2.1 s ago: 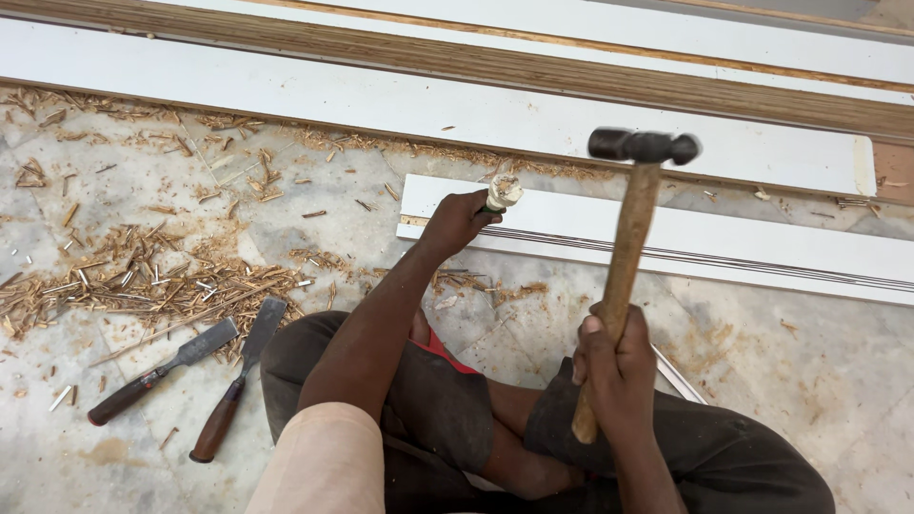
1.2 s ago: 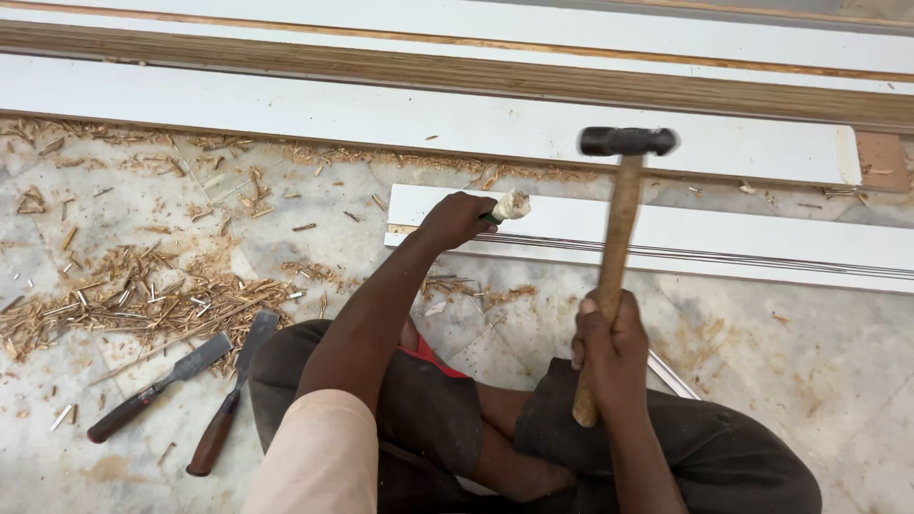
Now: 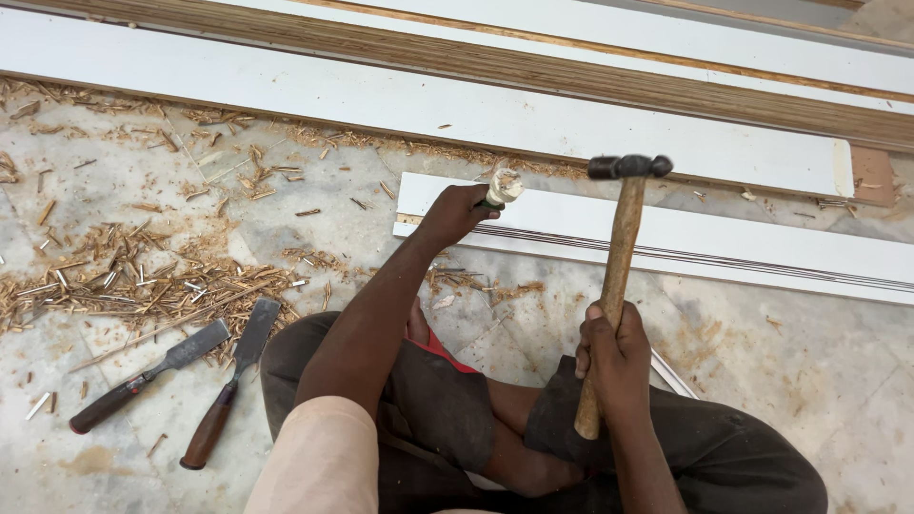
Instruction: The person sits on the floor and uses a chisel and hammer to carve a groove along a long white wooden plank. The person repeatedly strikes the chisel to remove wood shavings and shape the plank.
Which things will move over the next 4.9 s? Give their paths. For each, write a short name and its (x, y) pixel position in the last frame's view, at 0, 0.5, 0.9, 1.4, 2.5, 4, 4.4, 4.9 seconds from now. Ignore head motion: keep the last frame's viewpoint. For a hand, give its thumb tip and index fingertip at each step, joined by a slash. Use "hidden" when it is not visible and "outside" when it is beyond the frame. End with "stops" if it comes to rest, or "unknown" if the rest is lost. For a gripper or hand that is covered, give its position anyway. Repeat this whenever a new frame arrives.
ball-peen hammer with wooden handle: (617, 268) (623, 265) (628, 269) (583, 294) (537, 314) (540, 319) (539, 320) (542, 326)
chisel with white-wrapped handle: (486, 204) (502, 202) (508, 208) (506, 213) (438, 208) (450, 218) (427, 211) (463, 211)
left hand: (497, 214)/(497, 203) (512, 214)/(507, 205) (514, 220)/(505, 211) (509, 224)/(506, 215) (441, 212)/(445, 213) (469, 219)/(475, 217) (446, 211)/(451, 207) (482, 213)/(477, 197)
right hand: (595, 309)/(591, 321) (591, 302)/(589, 310) (594, 301)/(591, 309) (569, 306)/(566, 316) (529, 321)/(525, 331) (528, 330)/(529, 341) stops

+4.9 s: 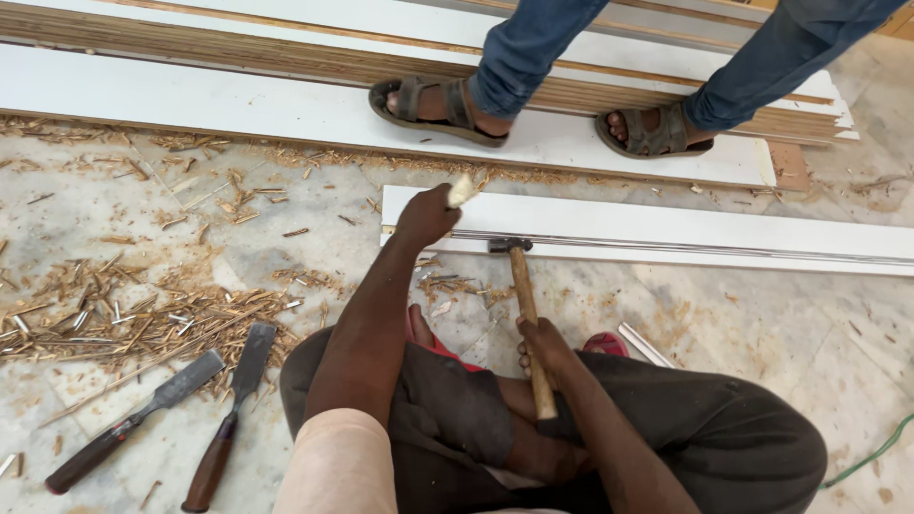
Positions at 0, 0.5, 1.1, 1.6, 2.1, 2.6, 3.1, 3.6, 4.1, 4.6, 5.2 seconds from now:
ball-peen hammer with wooden handle: (528, 314) (538, 306) (530, 305) (541, 321) (533, 315) (530, 317) (532, 320) (530, 317) (529, 318) (553, 309) (579, 277)
chisel with white-wrapped handle: (440, 213) (435, 241) (421, 234) (457, 199) (475, 197) (511, 214) (513, 227) (511, 222) (501, 211) stops
left hand: (459, 213)/(452, 198) (447, 246)/(449, 241) (444, 235)/(446, 233) (482, 198)/(474, 194) (501, 197)/(492, 185) (527, 221)/(515, 188) (512, 232)/(521, 202) (520, 228)/(520, 202) (514, 217)/(509, 197) (509, 227)/(514, 208) (507, 222)/(512, 208)
right hand: (518, 318)/(521, 329) (527, 308)/(531, 317) (522, 307)/(523, 317) (530, 327)/(529, 334) (514, 330)/(512, 332) (514, 327)/(512, 329) (514, 328)/(511, 332) (512, 329)/(511, 332) (513, 329)/(511, 332) (535, 317)/(537, 320) (568, 315)/(570, 301)

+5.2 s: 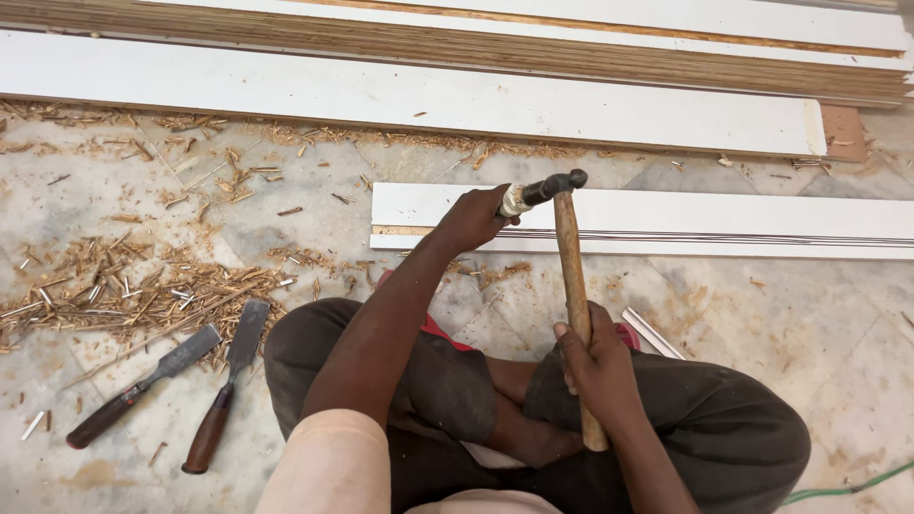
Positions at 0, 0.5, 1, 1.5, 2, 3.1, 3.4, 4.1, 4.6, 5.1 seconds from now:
ball-peen hammer with wooden handle: (576, 286) (767, 238) (763, 228) (639, 261) (638, 273) (569, 303) (570, 303) (563, 289) (566, 290) (580, 280)
chisel with white-wrapped handle: (501, 211) (502, 210) (502, 208) (506, 206) (501, 206) (483, 186) (479, 196) (475, 203) (471, 204) (464, 206)
left hand: (511, 217)/(518, 202) (509, 215)/(515, 199) (509, 216)/(512, 203) (510, 217)/(515, 195) (502, 216)/(508, 202) (496, 199)/(490, 181) (488, 209)/(487, 186) (484, 215)/(490, 195) (477, 216)/(485, 198) (470, 218)/(479, 198)
right hand: (558, 327)/(565, 309) (652, 320)/(662, 320) (668, 306)/(680, 303) (598, 308)/(600, 309) (600, 303)/(596, 306) (553, 309)/(553, 318) (554, 309)/(554, 318) (549, 312)/(550, 319) (549, 311)/(548, 315) (562, 301)/(559, 303)

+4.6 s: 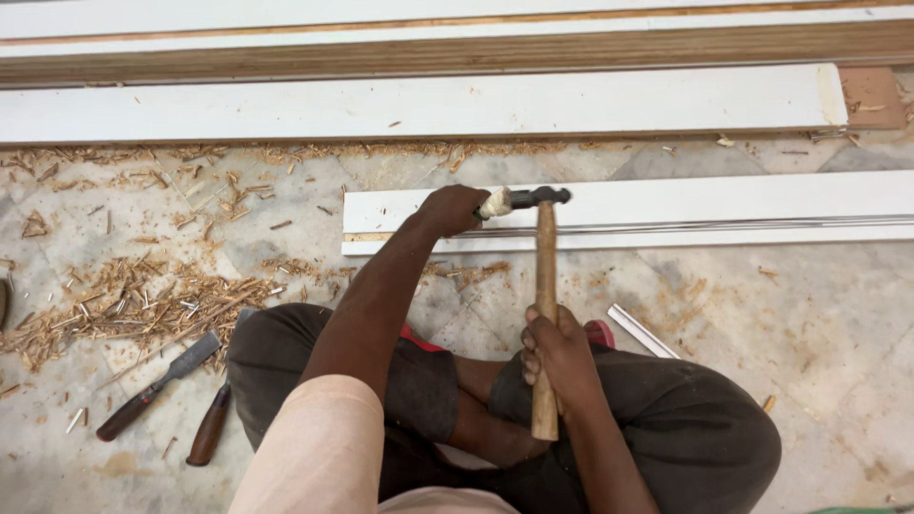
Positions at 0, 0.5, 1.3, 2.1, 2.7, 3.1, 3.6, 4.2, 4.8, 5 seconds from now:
ball-peen hammer with wooden handle: (546, 293) (559, 282) (568, 282) (575, 261) (566, 266) (528, 290) (533, 290) (511, 297) (530, 306) (532, 308)
chisel with white-wrapped handle: (471, 216) (465, 218) (450, 204) (456, 211) (458, 214) (454, 216) (457, 218) (387, 216) (426, 210) (433, 210)
left hand: (478, 226)/(486, 209) (472, 229)/(480, 209) (462, 216)/(464, 195) (469, 220)/(470, 200) (470, 225)/(474, 204) (470, 224)/(471, 206) (465, 228)/(472, 211) (404, 228)/(407, 211) (446, 213)/(442, 203) (454, 213)/(451, 205)
right hand: (527, 315)/(529, 320) (539, 305)/(540, 307) (545, 299)/(546, 306) (547, 301)/(547, 300) (540, 309)/(541, 304) (510, 321)/(512, 322) (516, 319)/(518, 315) (497, 321)/(503, 329) (515, 321)/(520, 329) (515, 321)/(520, 329)

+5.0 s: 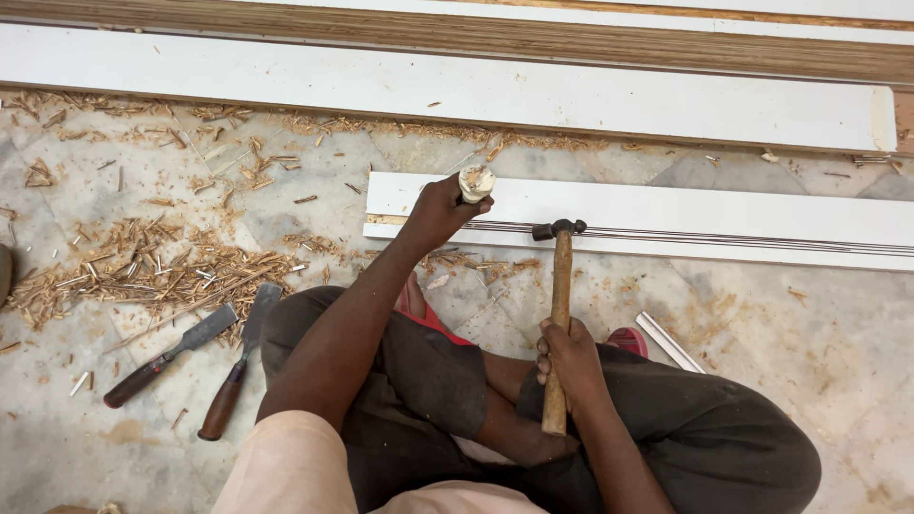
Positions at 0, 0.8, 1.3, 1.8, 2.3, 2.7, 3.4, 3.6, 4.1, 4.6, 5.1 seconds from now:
ball-peen hammer with wooden handle: (560, 310) (560, 309) (560, 312) (580, 280) (579, 259) (569, 277) (581, 277) (571, 279) (611, 275) (605, 276) (608, 268)
chisel with white-wrapped handle: (463, 200) (467, 207) (473, 197) (475, 205) (477, 211) (478, 209) (467, 198) (480, 193) (508, 225) (504, 219) (495, 217)
left hand: (485, 205)/(482, 196) (488, 212)/(487, 202) (488, 203)/(483, 199) (495, 213)/(490, 203) (497, 217)/(493, 203) (494, 219)/(491, 203) (489, 206)/(483, 187) (500, 200)/(497, 180) (536, 239)/(530, 222) (536, 229)/(526, 213) (525, 224)/(518, 208)
right hand: (543, 321)/(545, 330) (543, 322)/(548, 330) (544, 325)/(547, 332) (558, 324)/(563, 316) (566, 323)/(578, 316) (559, 315)/(569, 310) (560, 312)/(561, 316) (552, 309)/(552, 311) (594, 302)/(587, 304) (589, 306)/(582, 311) (587, 301)/(583, 300)

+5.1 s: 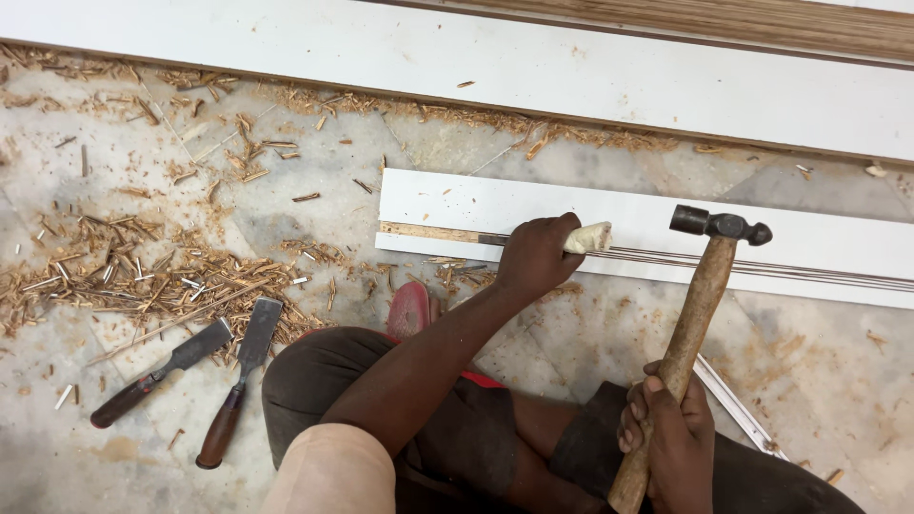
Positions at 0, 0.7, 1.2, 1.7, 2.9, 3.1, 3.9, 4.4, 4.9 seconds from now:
ball-peen hammer with wooden handle: (685, 340) (688, 362) (630, 366) (660, 356) (606, 358) (654, 352) (718, 349) (666, 344) (698, 348)
chisel with white-wrapped handle: (544, 240) (538, 241) (533, 241) (529, 241) (496, 231) (518, 240) (520, 239) (515, 234) (507, 235)
left hand: (580, 253)/(574, 233) (569, 255)/(565, 237) (564, 258)/(562, 238) (560, 254)/(557, 235) (533, 237)/(525, 222) (554, 253)/(549, 238) (556, 252)/(550, 235) (551, 245)/(544, 229) (541, 251)/(539, 233)
right hand: (654, 379)/(647, 370) (623, 401)/(624, 396) (605, 407)/(604, 402) (624, 403)/(625, 390) (584, 396)/(582, 387) (620, 384)/(621, 379) (646, 394)/(650, 384) (608, 391)/(613, 380) (652, 380)/(654, 370)

